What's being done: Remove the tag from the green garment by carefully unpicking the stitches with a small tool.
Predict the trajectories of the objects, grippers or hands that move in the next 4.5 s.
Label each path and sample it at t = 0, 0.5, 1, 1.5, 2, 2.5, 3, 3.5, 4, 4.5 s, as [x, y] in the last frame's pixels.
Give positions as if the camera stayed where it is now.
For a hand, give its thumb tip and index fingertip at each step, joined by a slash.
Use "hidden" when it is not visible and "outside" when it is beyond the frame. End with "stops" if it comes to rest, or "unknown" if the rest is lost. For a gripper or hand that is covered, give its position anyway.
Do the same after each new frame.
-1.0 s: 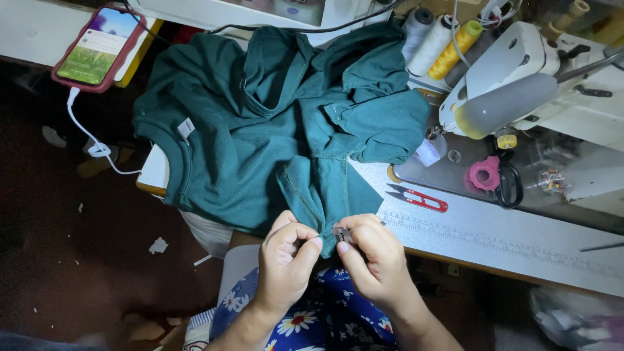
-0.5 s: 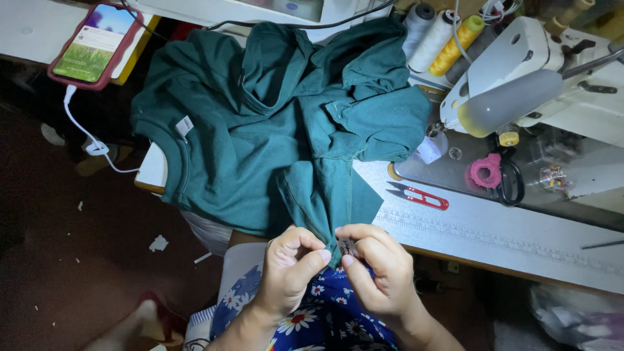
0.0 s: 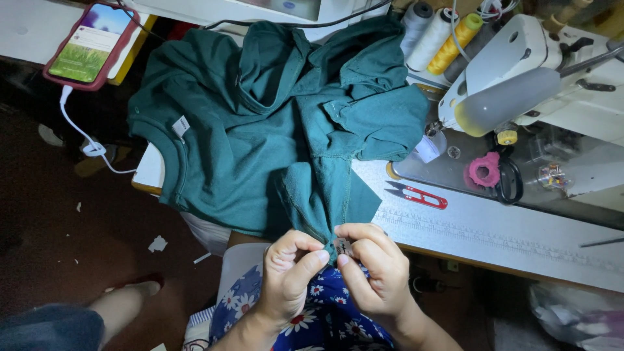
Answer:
small metal razor blade: [343, 247] [340, 244] [344, 243] [341, 247] [342, 245] [345, 249] [337, 240] [337, 238] [328, 238] [327, 238]
left hand: [325, 253]/[321, 254] [325, 254]/[322, 257] [321, 253]/[317, 256] [322, 252]/[318, 256] [321, 253]/[317, 257] [328, 244]/[319, 239] [316, 236]/[315, 241] stops
right hand: [343, 253]/[351, 266] [342, 248]/[345, 261] [344, 250]/[352, 265] [345, 252]/[349, 263] [347, 250]/[355, 263] [346, 256]/[352, 265] [340, 244]/[343, 256] [343, 243]/[347, 256] [336, 242]/[341, 251] [333, 241]/[338, 252]

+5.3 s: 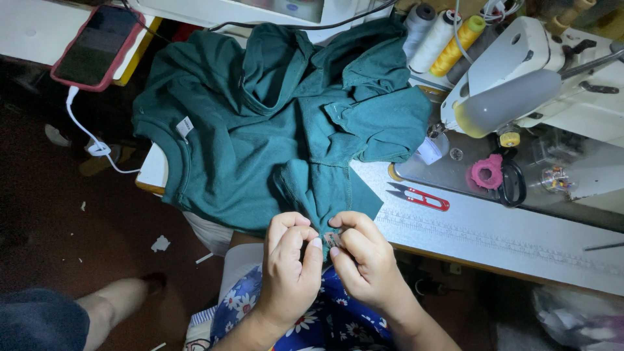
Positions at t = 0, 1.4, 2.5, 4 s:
small metal razor blade: [332, 240] [331, 244] [335, 241] [349, 244]
right hand: [337, 246]/[345, 258] [331, 247]/[337, 253] [340, 247]/[348, 258] [350, 251]/[367, 265]

